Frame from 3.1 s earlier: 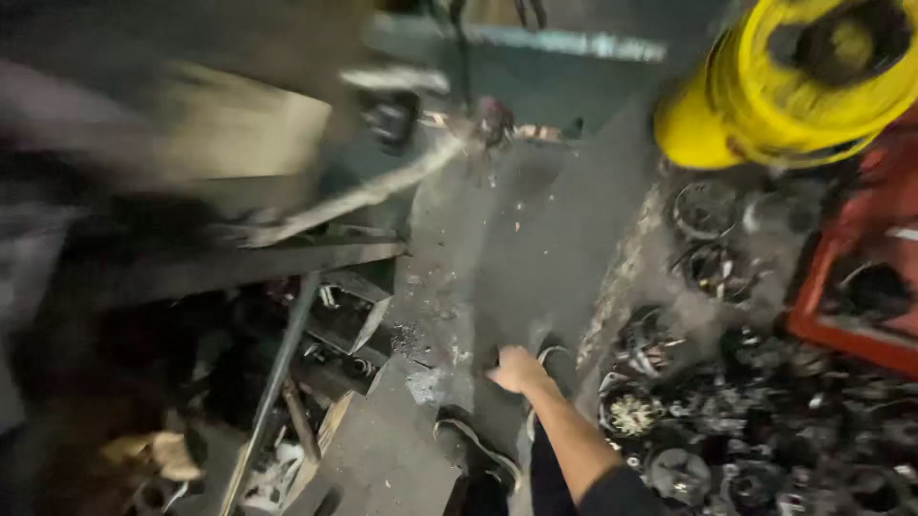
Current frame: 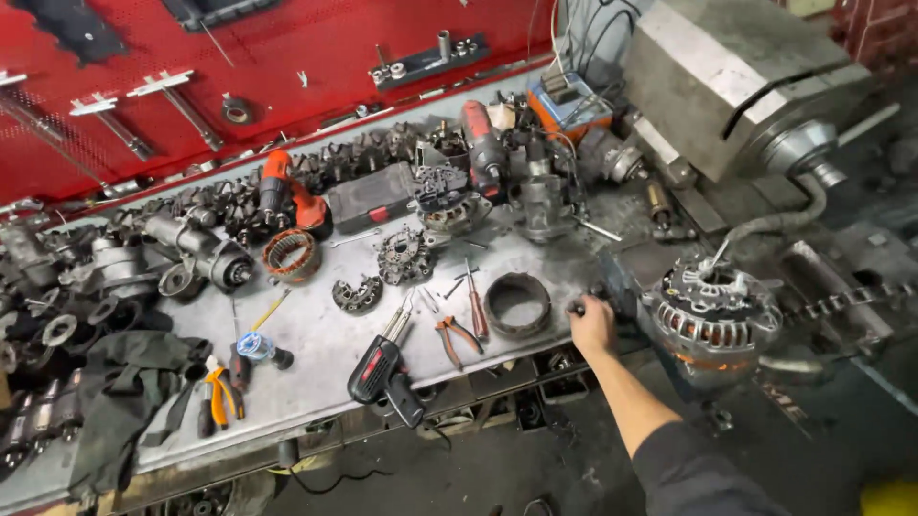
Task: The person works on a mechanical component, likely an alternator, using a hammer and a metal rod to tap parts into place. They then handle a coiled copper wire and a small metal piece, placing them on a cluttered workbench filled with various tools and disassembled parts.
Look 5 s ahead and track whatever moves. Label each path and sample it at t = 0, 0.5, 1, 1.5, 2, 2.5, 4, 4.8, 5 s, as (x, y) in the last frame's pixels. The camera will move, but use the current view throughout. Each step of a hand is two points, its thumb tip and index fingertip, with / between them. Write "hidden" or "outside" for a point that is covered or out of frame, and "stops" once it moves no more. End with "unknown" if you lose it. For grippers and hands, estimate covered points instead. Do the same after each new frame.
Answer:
wooden-handled hammer: hidden hidden (866, 468) (732, 264) (792, 255) (830, 296) (852, 312) (914, 342) outside
large brown-handled screwdriver with metal cap: (579, 307) (580, 446) (670, 401) (675, 345) (679, 325) (655, 291) (844, 337) (855, 346) (851, 345)
alternator housing with black rectifier: (710, 308) (710, 308) (710, 308) (705, 320) (743, 275) (746, 276) (704, 312) (692, 318) (692, 318)
right hand: (571, 312)/(580, 300) (572, 462)/(569, 427) (857, 442)/(819, 462) (724, 288)/(711, 283) (760, 275)/(743, 267) (785, 302)/(778, 294) (809, 332)/(806, 328) (880, 375)/(871, 370) (891, 423)/(896, 429)

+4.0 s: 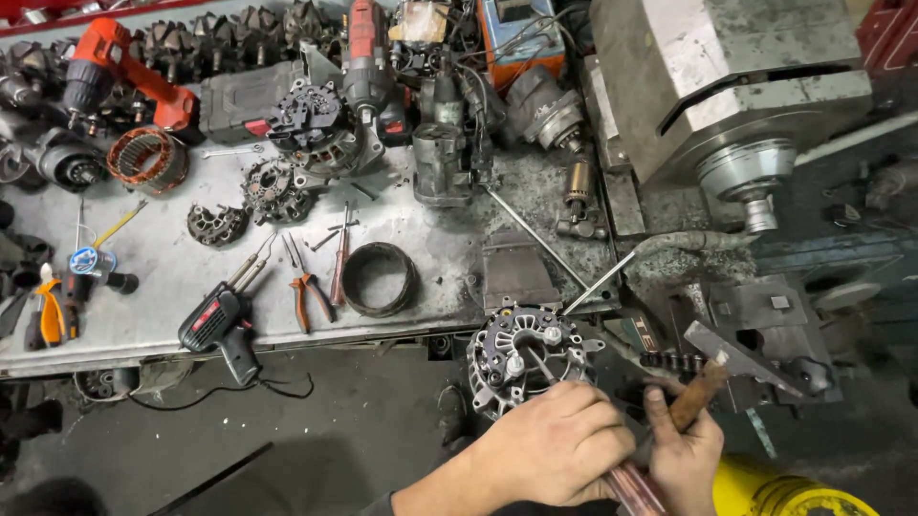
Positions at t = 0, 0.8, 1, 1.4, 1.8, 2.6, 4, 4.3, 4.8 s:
wooden-handled hammer: (703, 387) (745, 438) (734, 484) outside outside outside outside (740, 495) (649, 324)
large brown-handled screwdriver with metal cap: (620, 476) (617, 498) (608, 503) (593, 488) (589, 459) (586, 464) (577, 470) outside (475, 500)
alternator housing with black rectifier: (531, 364) (509, 372) stops
left hand: (622, 492)/(619, 443) (613, 509)/(609, 465) outside/(598, 478) (582, 509)/(581, 478) (590, 477)/(574, 449) (592, 477)/(578, 450) (588, 486)/(580, 453) outside outside/(476, 444)
right hand: (651, 395)/(654, 386) (695, 459)/(693, 448) (705, 477)/(710, 480) outside outside outside outside outside (629, 354)/(620, 322)

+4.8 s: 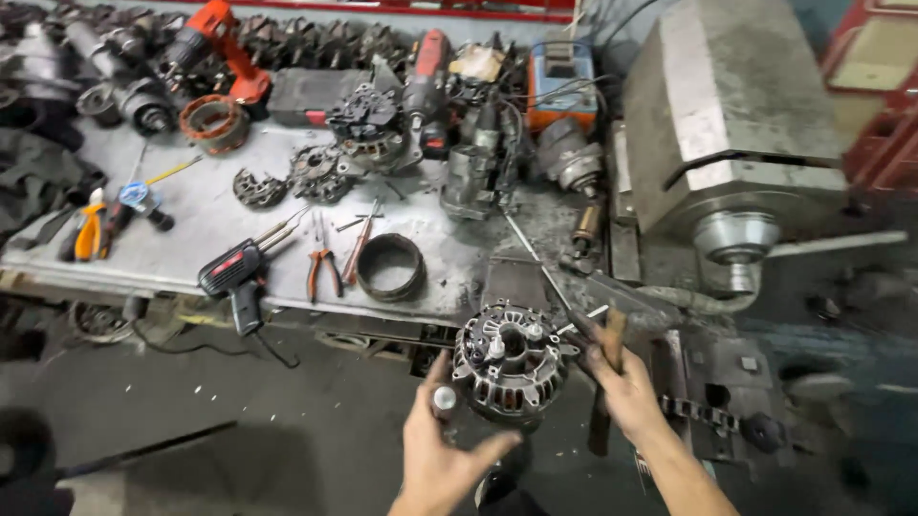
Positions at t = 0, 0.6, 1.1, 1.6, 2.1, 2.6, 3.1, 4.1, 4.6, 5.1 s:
wooden-handled hammer: (614, 333) (619, 392) (614, 408) (625, 351) (635, 400) (630, 456) (612, 461) (639, 406) (645, 400) (619, 380)
large brown-handled screwdriver with metal cap: (446, 407) (438, 353) (448, 334) (428, 345) (423, 363) (444, 349) (446, 347) (525, 419) (528, 374) (541, 365)
alternator housing with black rectifier: (511, 360) (515, 357) (517, 360) (519, 364) (528, 363) (535, 372) (531, 364) (513, 428) (523, 424) (520, 410)
left hand: (516, 433)/(456, 367) (502, 406)/(460, 323) (488, 396)/(475, 313) (491, 397)/(467, 333) (469, 363)/(447, 362) (479, 351)/(459, 365) (478, 352)/(461, 356) (552, 471)/(545, 471) (566, 413)/(565, 407) (593, 385)/(593, 386)
right hand: (593, 351)/(592, 330) (584, 412)/(583, 385) (581, 429)/(579, 399) (602, 371)/(601, 354) (600, 413)/(607, 394) (582, 457)/(595, 423) (575, 459)/(588, 429) (597, 420)/(593, 413) (606, 414)/(602, 410) unknown

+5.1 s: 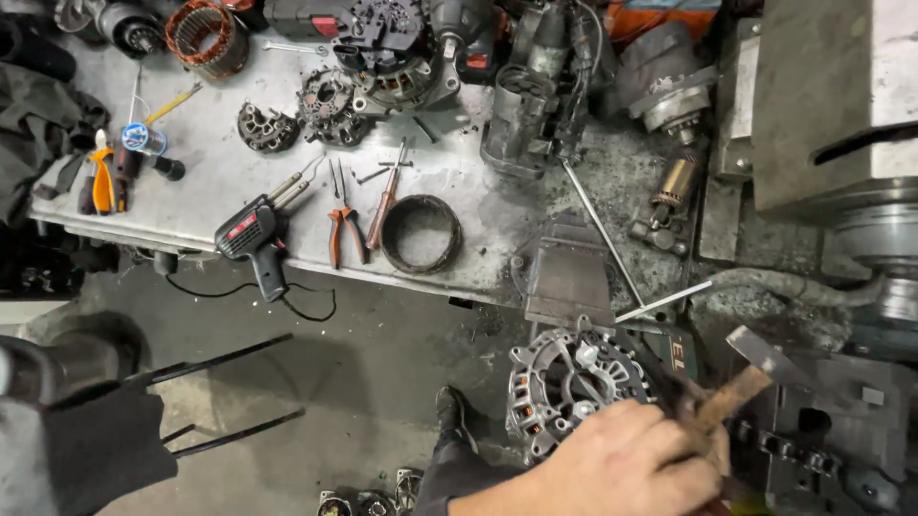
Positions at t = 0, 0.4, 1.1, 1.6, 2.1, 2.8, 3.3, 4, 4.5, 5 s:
wooden-handled hammer: (703, 382) (680, 363) (724, 399) (716, 408) (692, 408) (688, 392) (702, 390) (799, 405) outside outside
large brown-handled screwdriver with metal cap: (617, 423) (465, 497) (524, 462) (496, 429) (587, 427) (571, 414) (574, 412) outside (629, 487) (622, 466)
alternator housing with black rectifier: (573, 394) (572, 388) (602, 382) (577, 389) (562, 400) (557, 398) (570, 396) (552, 372) stops
left hand: (691, 475)/(693, 483) (496, 466)/(485, 482) (569, 434)/(525, 428) (515, 511)/(510, 505) outside/(690, 515) (644, 506)/(661, 493) (617, 492)/(621, 481) outside/(653, 513) (652, 511)/(637, 488) (644, 484)/(611, 465)

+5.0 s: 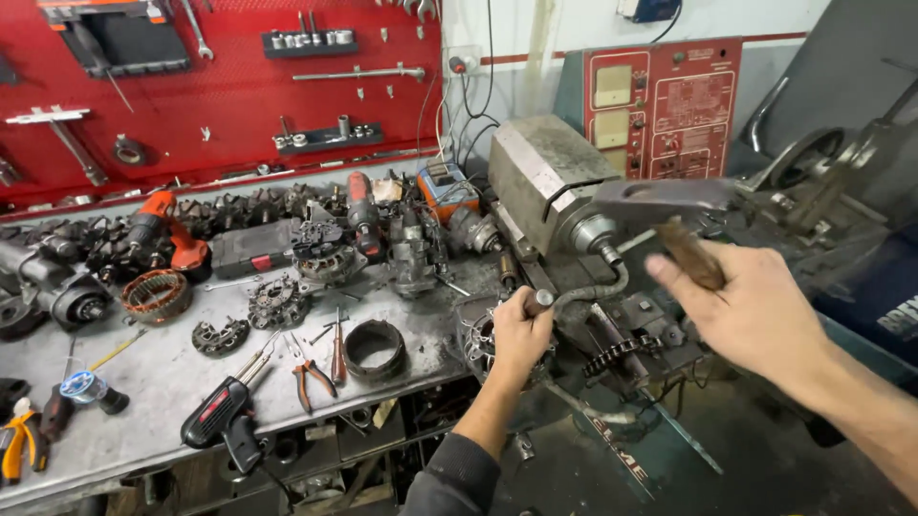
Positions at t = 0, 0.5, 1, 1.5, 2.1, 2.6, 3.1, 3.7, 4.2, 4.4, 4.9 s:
wooden-handled hammer: (681, 241) (610, 294) (597, 299) (644, 249) (649, 300) (583, 326) (578, 323) (639, 340) (635, 332) (620, 310) (554, 295)
large brown-handled screwdriver with metal cap: (536, 304) (539, 302) (534, 304) (538, 301) (517, 286) (479, 363) (458, 394) (441, 362) (466, 379) (505, 382) (504, 424)
alternator housing with black rectifier: (491, 340) (491, 340) (491, 340) (491, 340) (491, 340) (529, 383) (516, 362) (522, 353) (531, 352) (532, 341) (520, 353)
left hand: (548, 303)/(534, 309) (552, 304)/(535, 309) (551, 302)/(536, 309) (552, 299)/(540, 306) (539, 272)/(529, 294) (536, 365)/(464, 343) (533, 379)/(466, 382) (506, 373)/(458, 359) (530, 380)/(479, 375) (549, 364)/(502, 371) (522, 394)/(506, 412)
right hand: (642, 276)/(676, 302) (618, 298)/(645, 317) (609, 324)/(640, 337) (632, 289)/(665, 305) (633, 329)/(668, 341) (564, 338)/(558, 333) (564, 346)/(551, 342) (630, 368)/(609, 358) (620, 377)/(609, 370) (593, 340)/(586, 339) (549, 324)/(538, 323)

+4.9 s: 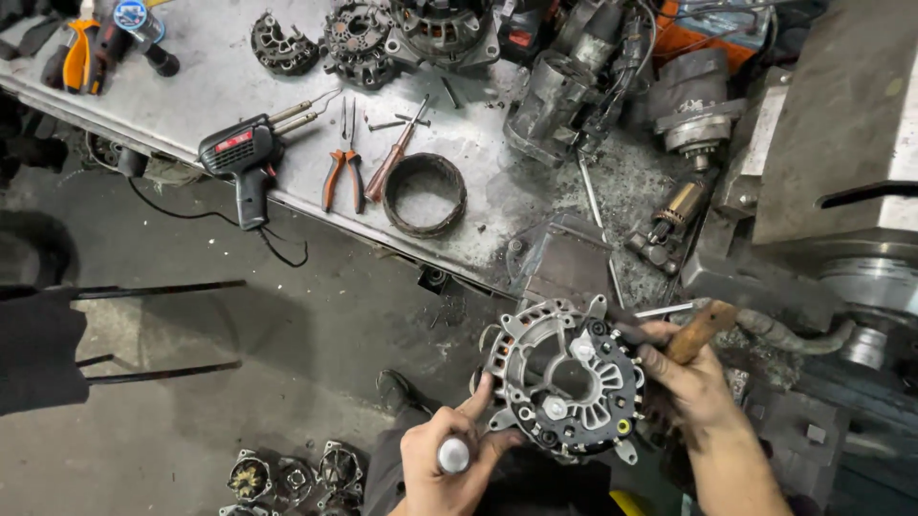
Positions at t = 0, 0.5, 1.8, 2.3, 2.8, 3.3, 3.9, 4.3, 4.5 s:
wooden-handled hammer: (703, 327) (712, 326) (712, 380) (694, 370) (682, 354) (680, 349) (693, 369) outside outside
large brown-handled screwdriver with metal cap: (456, 451) (458, 437) (500, 389) (580, 398) (585, 375) (575, 363) (572, 375) (753, 471) (768, 495)
alternator housing with black rectifier: (565, 380) (574, 379) (560, 379) (547, 392) (553, 388) (557, 387) (552, 379) (571, 350) (571, 350)
left hand: (513, 435)/(471, 443) (517, 440)/(465, 418) (536, 468)/(542, 464) (628, 464)/(628, 463) (648, 448)/(653, 443) (649, 442)/(656, 436) (672, 454)/(675, 444) (768, 502)/(744, 482) outside/(747, 496)
right hand: (650, 351)/(642, 330) (658, 347)/(659, 327) (665, 390)/(650, 374) (661, 391)/(648, 384) (655, 381)/(644, 386) (653, 374)/(647, 381) (674, 409)/(669, 404) outside outside

